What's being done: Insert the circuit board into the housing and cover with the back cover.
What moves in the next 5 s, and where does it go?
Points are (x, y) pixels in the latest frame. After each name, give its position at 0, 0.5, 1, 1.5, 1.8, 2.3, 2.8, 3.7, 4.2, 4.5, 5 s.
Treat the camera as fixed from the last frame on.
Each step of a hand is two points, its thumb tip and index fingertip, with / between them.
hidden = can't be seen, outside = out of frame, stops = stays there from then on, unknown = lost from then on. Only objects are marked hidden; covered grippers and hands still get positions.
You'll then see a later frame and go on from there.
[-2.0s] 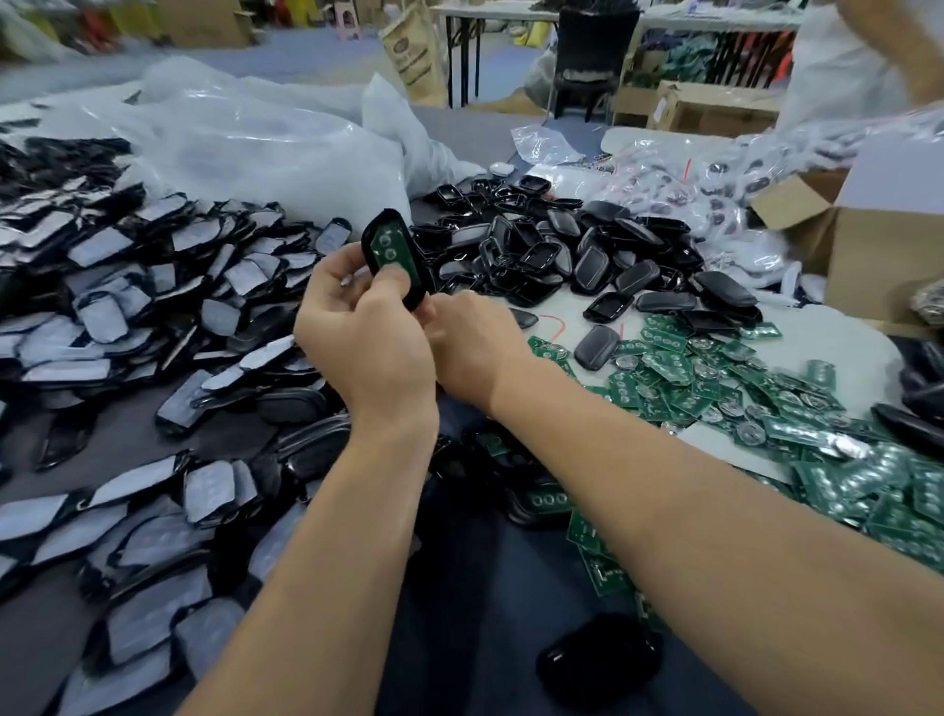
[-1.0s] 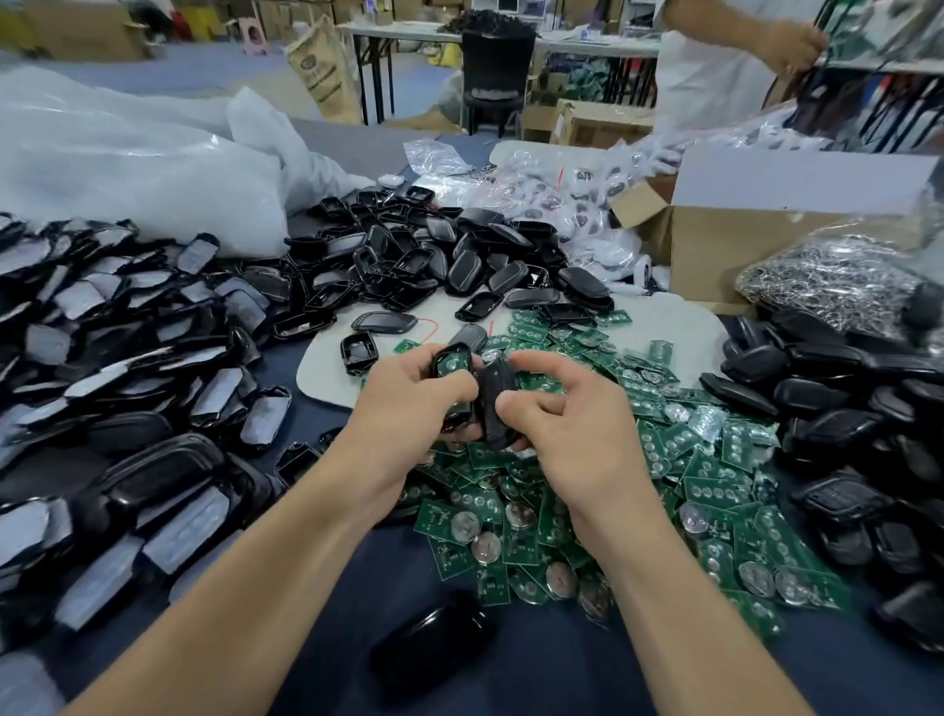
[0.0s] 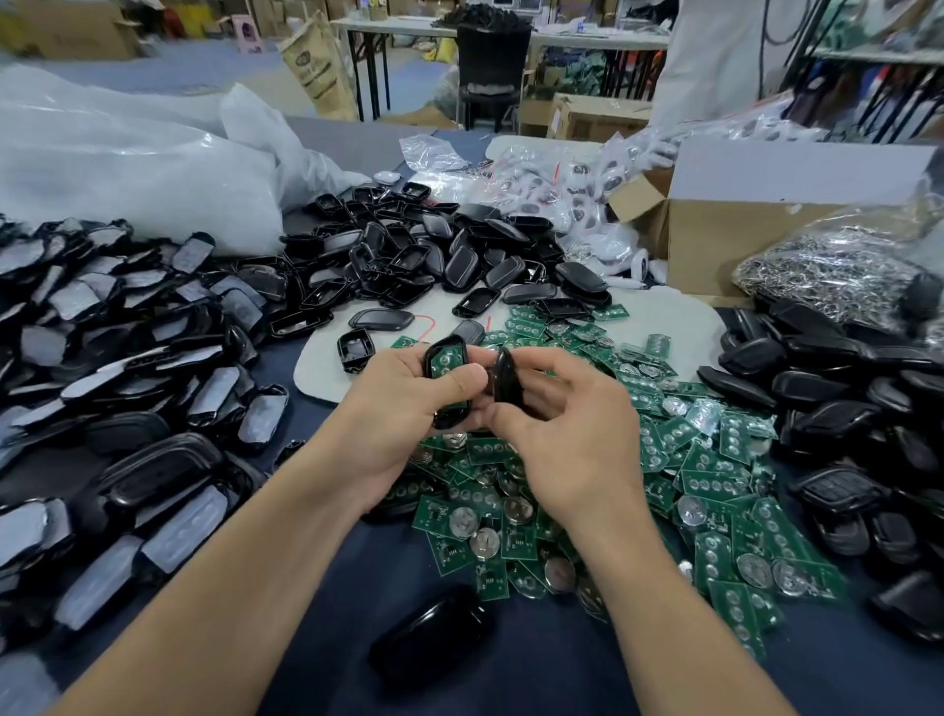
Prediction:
black housing with green circuit board: (447, 373) (431, 372) (460, 376) (464, 381) (480, 386) (484, 390) (479, 390) (491, 403) (504, 404) (501, 397) (501, 376)
black cover with gray pad: (506, 381) (517, 377) (504, 378) (485, 380) (492, 383) (491, 389) (485, 388) (491, 400) (504, 401) (501, 394) (501, 372)
left hand: (478, 373)/(492, 367) (439, 366)/(461, 354) (474, 367)/(494, 336) (470, 366)/(475, 326) (468, 366)/(493, 345) (475, 391)/(485, 356) (477, 393)/(479, 358) (463, 368)/(480, 364) (484, 373)/(494, 373) (477, 373)/(488, 364) (504, 385)/(507, 350)
right hand: (479, 415)/(494, 361) (516, 397)/(507, 356) (491, 405)/(497, 359) (471, 423)/(476, 369) (473, 415)/(483, 365) (474, 430)/(481, 370) (469, 435)/(473, 370) (482, 420)/(476, 342) (486, 419)/(478, 348) (481, 413)/(484, 340) (498, 383)/(501, 356)

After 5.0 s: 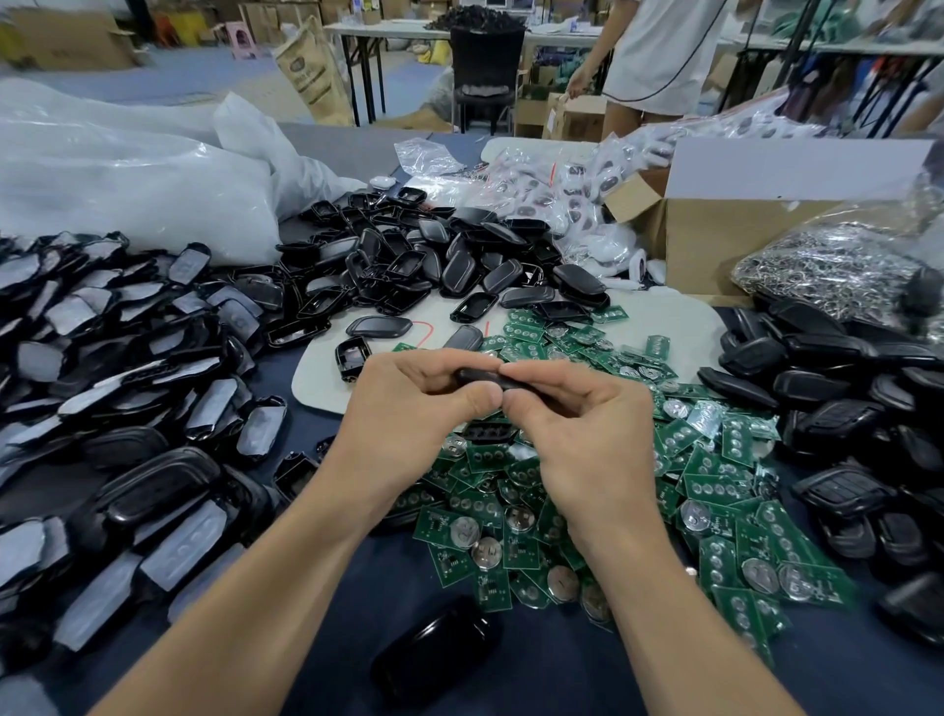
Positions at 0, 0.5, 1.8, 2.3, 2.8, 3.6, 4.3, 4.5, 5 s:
black housing with green circuit board: (499, 384) (498, 385) (479, 394) (504, 389) hidden hidden hidden hidden hidden
black cover with gray pad: (499, 379) (498, 381) (481, 392) (504, 383) hidden hidden hidden hidden hidden
black key fob housing: (472, 307) (472, 307) (472, 307) (472, 307) (472, 307) (495, 302) (437, 336) (437, 341) (446, 358)
left hand: (502, 392)/(505, 357) (502, 393)/(504, 361) (471, 356)/(494, 372) (433, 328)/(471, 356) (427, 335)/(458, 354) (408, 350)/(411, 311) (452, 364)/(414, 294) (455, 358)/(392, 282) (434, 371)/(464, 347)
right hand: (496, 391)/(498, 364) (496, 391)/(499, 358) (480, 418)/(475, 395) (492, 419)/(491, 398) (636, 336)/(610, 311) (495, 316)/(476, 293) (516, 421)/(511, 395) (513, 409)/(509, 379) (488, 420)/(490, 401)

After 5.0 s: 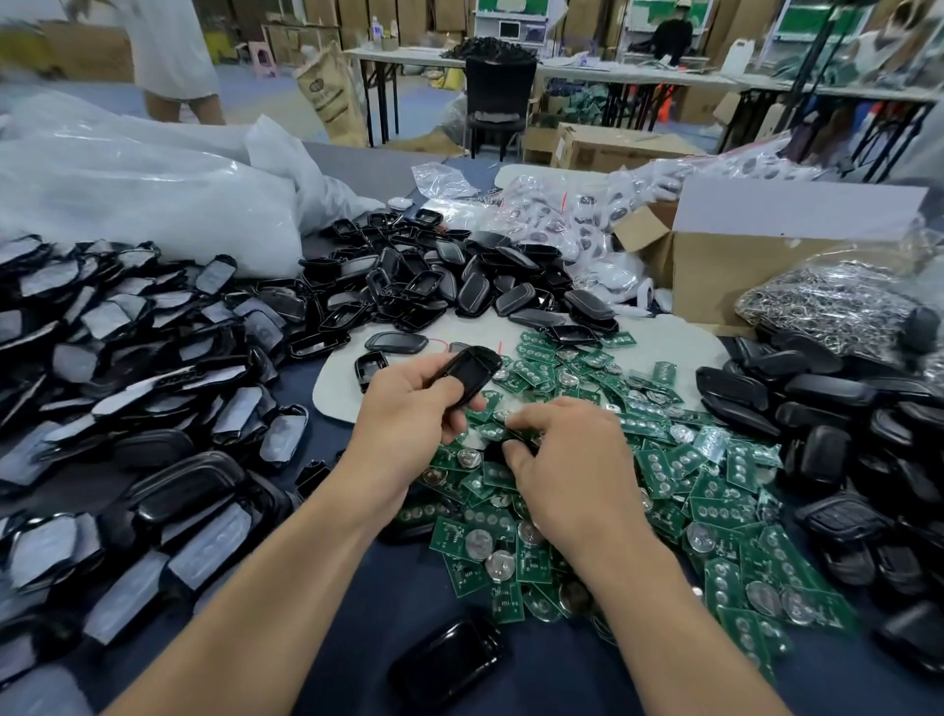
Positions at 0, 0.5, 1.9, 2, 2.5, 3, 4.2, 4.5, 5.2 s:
black key fob housing: (465, 375) (465, 377) (486, 389) (486, 387) (479, 409) (516, 384) (531, 404) (527, 404) (396, 350)
green circuit board: hidden (520, 406) (537, 396) (519, 403) (514, 422) (538, 402) (537, 402) (531, 404) (397, 343)
left hand: (451, 387)/(481, 365) (452, 383)/(459, 357) (479, 393)/(488, 366) (482, 389)/(497, 367) (485, 410)/(518, 390) (485, 388)/(511, 372) (519, 424)/(532, 400) (515, 426)/(533, 402) (411, 356)/(406, 339)
right hand: (501, 437)/(503, 417) (541, 403)/(518, 374) (542, 396)/(533, 348) (530, 402)/(539, 350) (513, 419)/(505, 401) (535, 400)/(545, 393) (511, 407)/(543, 376) (513, 402)/(536, 403) (495, 374)/(470, 356)

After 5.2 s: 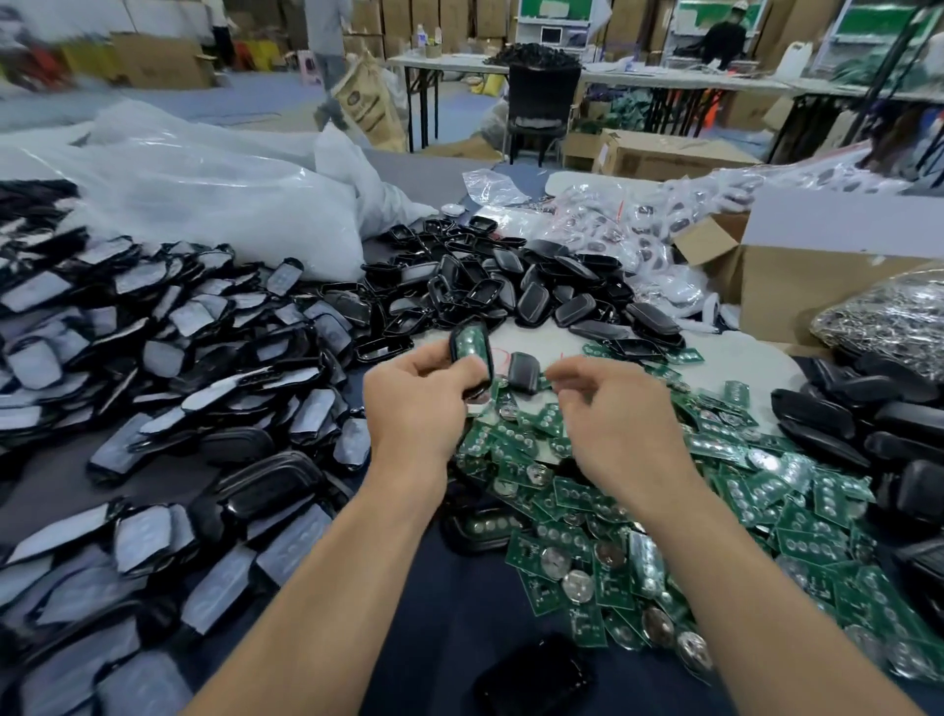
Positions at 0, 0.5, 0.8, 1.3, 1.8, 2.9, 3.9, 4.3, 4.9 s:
black key fob housing: (470, 359) (440, 359) (485, 372) (507, 385) (465, 375) (303, 307) (319, 312) (468, 366) (533, 397)
green circuit board: (470, 351) (438, 353) (484, 364) (507, 378) (465, 367) (301, 304) (316, 307) (468, 361) (535, 389)
glossy dark key fob shell: (522, 372) (544, 360) (565, 418) (611, 382) (534, 389) stops
black cover with gray pad: hidden hidden hidden hidden hidden hidden (440, 397) (561, 429) (572, 426)
left hand: (482, 365)/(480, 348) (446, 361)/(434, 347) (490, 377)/(489, 364) (507, 397)/(511, 364) (467, 387)/(467, 348) (314, 321)/(300, 278) (336, 324)/(321, 289) (471, 373)/(484, 343) (567, 414)/(571, 378)
right hand: (566, 386)/(540, 367) (580, 340)/(549, 337) (602, 420)/(588, 395) (607, 421)/(614, 371) (560, 419)/(552, 368) (325, 374)/(320, 390) (472, 395)/(458, 383) (591, 442)/(584, 413) (606, 435)/(596, 410)

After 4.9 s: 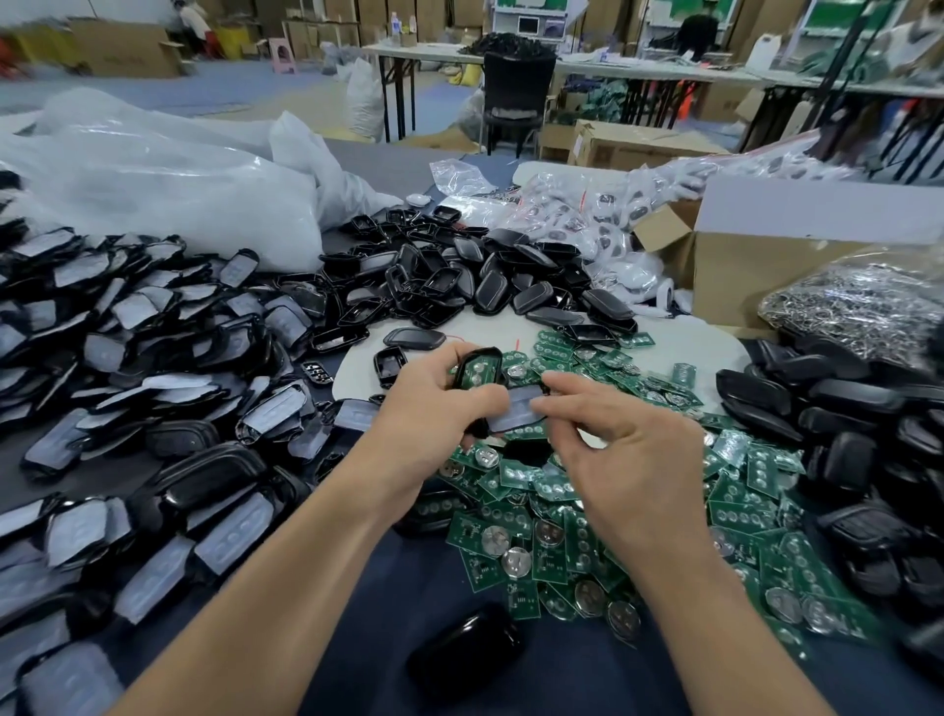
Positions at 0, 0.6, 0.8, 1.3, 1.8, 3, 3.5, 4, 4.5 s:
black key fob housing: (476, 381) (483, 378) (457, 372) (482, 380) (494, 397) (477, 379) (512, 429) (532, 437) (504, 401)
green circuit board: (478, 373) (485, 375) (458, 366) (484, 382) (494, 398) (477, 380) (511, 431) (532, 438) (503, 402)
black cover with gray pad: (515, 409) (518, 417) (526, 412) (539, 402) (557, 406) (536, 404) (559, 442) (578, 407) (574, 381)
left hand: (509, 396)/(514, 362) (508, 396)/(512, 378) (483, 389)/(482, 383) (513, 410)/(514, 405) (548, 436)/(576, 377) (525, 401)/(512, 411) (529, 440)/(574, 411) (576, 457)/(586, 388) (544, 409)/(554, 394)
right hand: (548, 416)/(536, 392) (526, 417)/(521, 417) (530, 416)/(527, 420) (550, 399)/(555, 377) (563, 417)/(573, 425) (547, 415)/(546, 410) (549, 410)/(530, 420) (582, 390)/(553, 391) (559, 411)/(534, 371)

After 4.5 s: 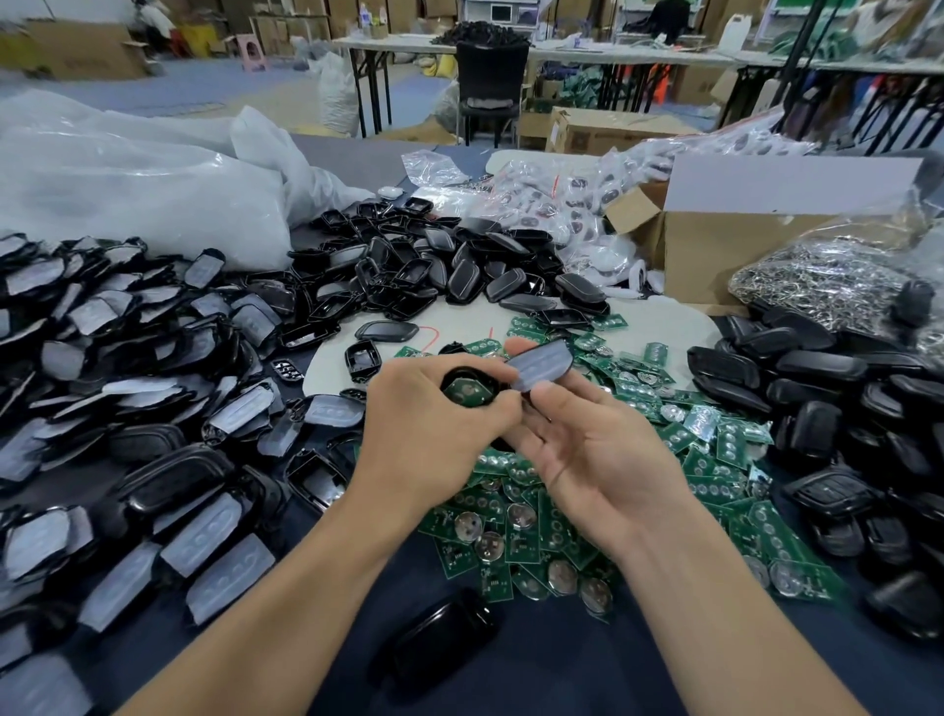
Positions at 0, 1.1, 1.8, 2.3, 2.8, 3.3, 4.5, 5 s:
black key fob housing: (470, 388) (456, 356) (463, 383) (486, 391) (506, 389) (499, 393) stops
green circuit board: (469, 390) (457, 353) (465, 383) (478, 381) hidden hidden hidden hidden
black cover with gray pad: (538, 365) (516, 381) (511, 380) (505, 392) (513, 388) (505, 392) stops
left hand: (511, 394)/(519, 378) (461, 361)/(465, 342) (465, 380)/(461, 373) (484, 398)/(507, 357) (503, 388)/(517, 358) (498, 388)/(506, 360) (494, 382)/(509, 366) (501, 395)/(515, 372)
right hand: (524, 395)/(499, 357) (508, 392)/(506, 377) (490, 409)/(500, 370) (492, 416)/(502, 395) (507, 419)/(510, 368) (494, 424)/(500, 371) (513, 403)/(506, 372) (506, 410)/(503, 382)

